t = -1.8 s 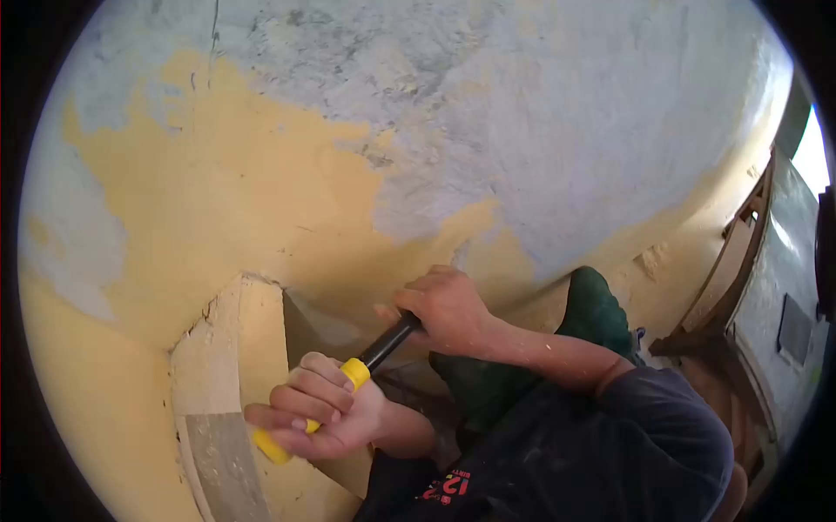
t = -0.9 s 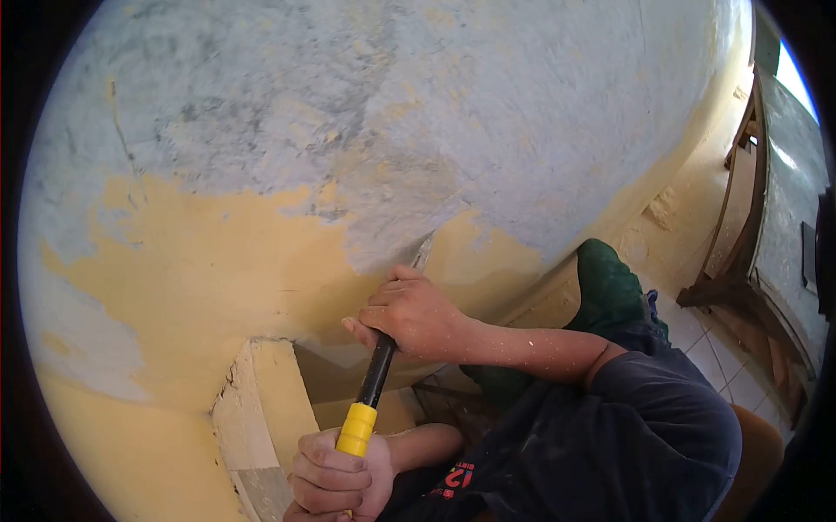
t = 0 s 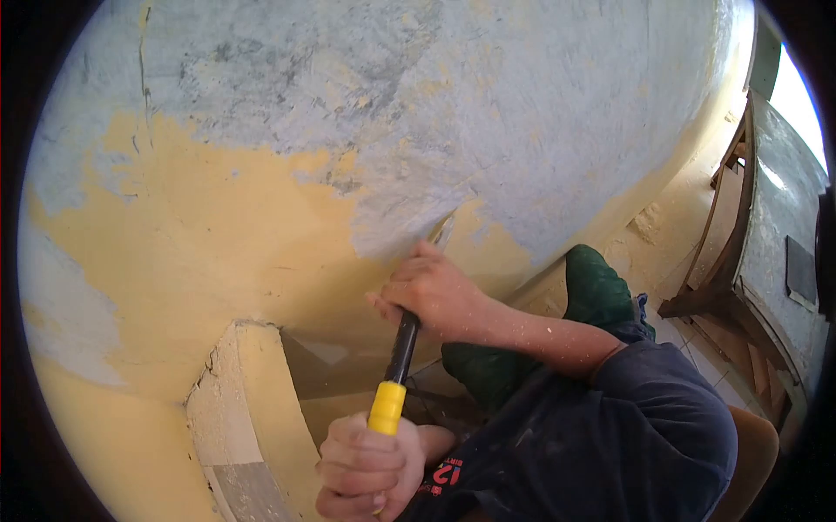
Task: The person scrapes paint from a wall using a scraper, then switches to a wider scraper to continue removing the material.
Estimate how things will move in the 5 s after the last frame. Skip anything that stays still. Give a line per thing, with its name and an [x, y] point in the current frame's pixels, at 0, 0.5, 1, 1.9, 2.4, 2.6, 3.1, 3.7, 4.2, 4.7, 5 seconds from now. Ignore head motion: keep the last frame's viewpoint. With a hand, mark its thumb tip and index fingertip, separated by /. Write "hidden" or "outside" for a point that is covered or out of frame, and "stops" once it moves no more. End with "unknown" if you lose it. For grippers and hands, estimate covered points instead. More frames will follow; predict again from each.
paint scraper with yellow and black handle: [405, 339] [411, 340] [412, 352] [423, 347] [422, 338] [429, 323] [433, 328] [435, 321] [423, 332] stops
left hand: outside/[384, 506] outside/[398, 506] outside/[389, 511] outside/[408, 516] outside/[395, 506] [368, 501]/[400, 476] [405, 519]/[430, 485] [405, 511]/[426, 471] [397, 516]/[415, 476] outside/[416, 492] outside/[428, 489]
right hand: [376, 300]/[405, 308] [383, 313]/[409, 318] [388, 310]/[415, 318] [396, 304]/[422, 314] [402, 301]/[427, 308] [406, 287]/[429, 295] [407, 305]/[429, 308] [409, 292]/[432, 301] [399, 308]/[427, 312] stops

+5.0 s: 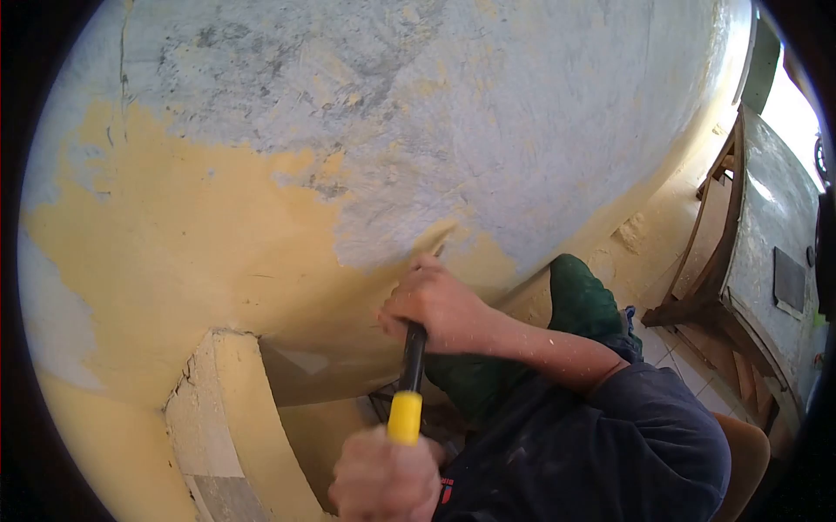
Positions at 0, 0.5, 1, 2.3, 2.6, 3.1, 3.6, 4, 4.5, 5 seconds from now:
left hand: outside/[422, 516] outside/[405, 517] outside/[395, 510] [385, 521]/[413, 482] outside/[427, 503] outside/[409, 487] outside/[416, 495] outside/[395, 521] outside/[392, 497] [380, 509]/[391, 484]
right hand: [384, 325]/[410, 328] [385, 319]/[412, 324] [384, 325]/[412, 328] [395, 313]/[420, 320] [397, 319]/[420, 323] [396, 314]/[420, 320] [394, 316]/[421, 321] [397, 330]/[422, 334] [399, 327]/[424, 328] [406, 331]/[422, 331]

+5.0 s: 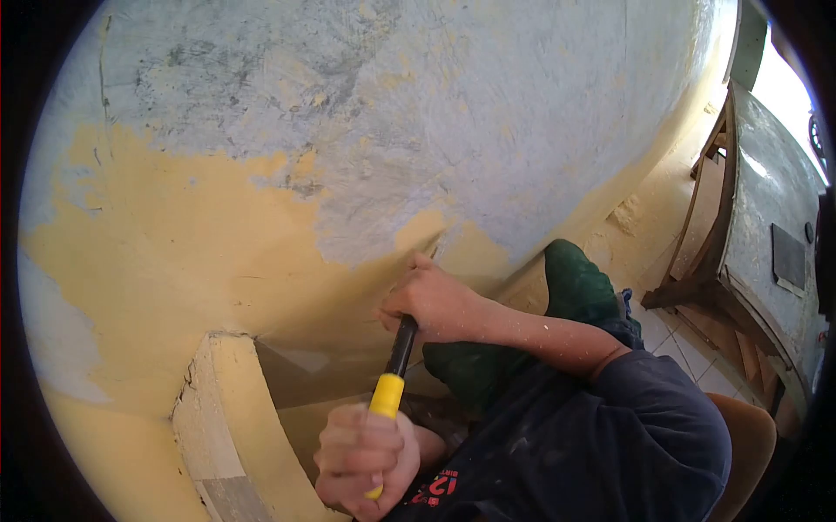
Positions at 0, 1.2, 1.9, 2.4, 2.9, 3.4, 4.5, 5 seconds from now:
paint scraper with yellow and black handle: [402, 343] [402, 322] [496, 334] [460, 353] [380, 337] [406, 344] [414, 353] [422, 344]
left hand: [367, 500]/[378, 475] [341, 458]/[356, 432] outside outside/[354, 465] [304, 517]/[341, 483] [376, 503]/[396, 471] [391, 511]/[412, 476] [425, 487]/[430, 462]
right hand: [395, 324]/[410, 322] [394, 316]/[412, 314] [474, 325]/[493, 328] [441, 336]/[463, 341] [366, 311]/[390, 319] [380, 317]/[402, 323] [396, 328]/[411, 330] [404, 325]/[416, 323]

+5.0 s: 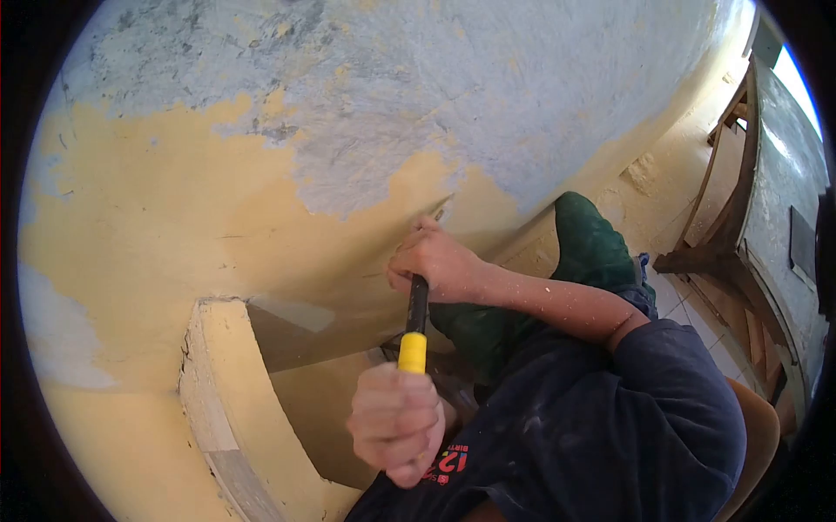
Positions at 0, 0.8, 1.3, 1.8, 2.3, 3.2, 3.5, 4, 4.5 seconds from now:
left hand: [415, 473]/[424, 441] [440, 456]/[449, 430] [414, 498]/[431, 455] [395, 498]/[416, 456] [395, 480]/[417, 438] [414, 475]/[426, 448] [404, 487]/[420, 450] [404, 475]/[426, 439] [439, 475]/[443, 445]

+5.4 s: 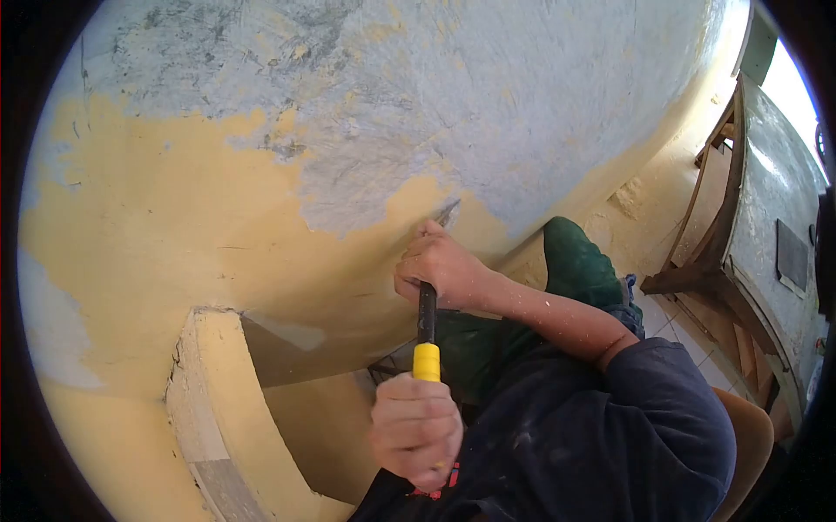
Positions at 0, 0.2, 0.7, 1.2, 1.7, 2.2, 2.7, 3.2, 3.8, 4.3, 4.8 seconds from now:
left hand: [444, 470]/[445, 447] [413, 495]/[435, 458] [418, 470]/[434, 447] [431, 455]/[440, 435] [446, 475]/[448, 448] [407, 483]/[428, 446] [418, 444]/[427, 426] [437, 485]/[449, 444] [427, 456]/[433, 433] [422, 493]/[435, 451] [405, 481]/[421, 446]

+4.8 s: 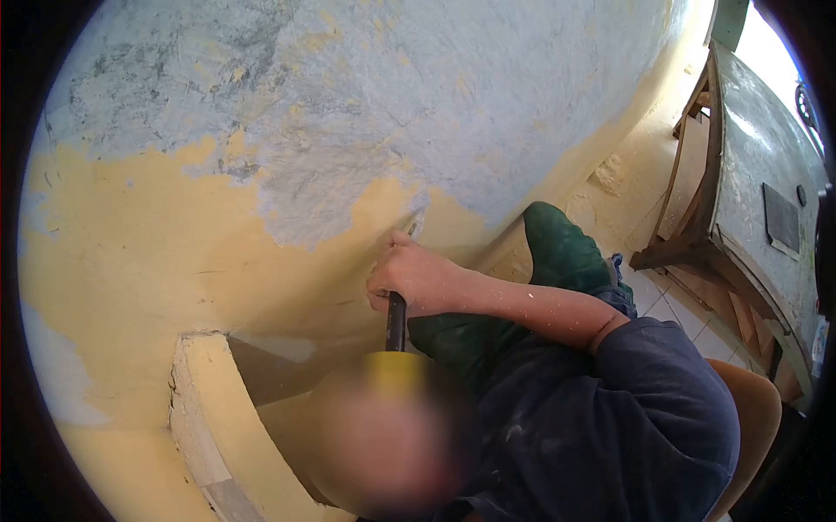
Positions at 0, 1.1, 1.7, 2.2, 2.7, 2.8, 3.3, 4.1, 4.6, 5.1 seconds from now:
paint scraper with yellow and black handle: [396, 322] [394, 326] [397, 327] [394, 322] [396, 319] [394, 333] [393, 328] [487, 328] [494, 353] [484, 315]
left hand: [390, 488]/[405, 452] [390, 487]/[403, 449] [402, 471]/[416, 446] [384, 481]/[404, 445] [382, 474]/[402, 440] [397, 493]/[414, 453] [394, 487]/[408, 450] [385, 352]/[410, 332] [426, 346]/[425, 311] [413, 289]/[439, 288]
right hand: [391, 305]/[399, 302] [389, 310]/[398, 305] [389, 309]/[396, 305] [392, 309]/[398, 305] [390, 308]/[400, 303] [385, 315]/[395, 309] [384, 311]/[393, 307] [446, 324]/[467, 313] [448, 358]/[439, 339] [550, 313]/[527, 303]

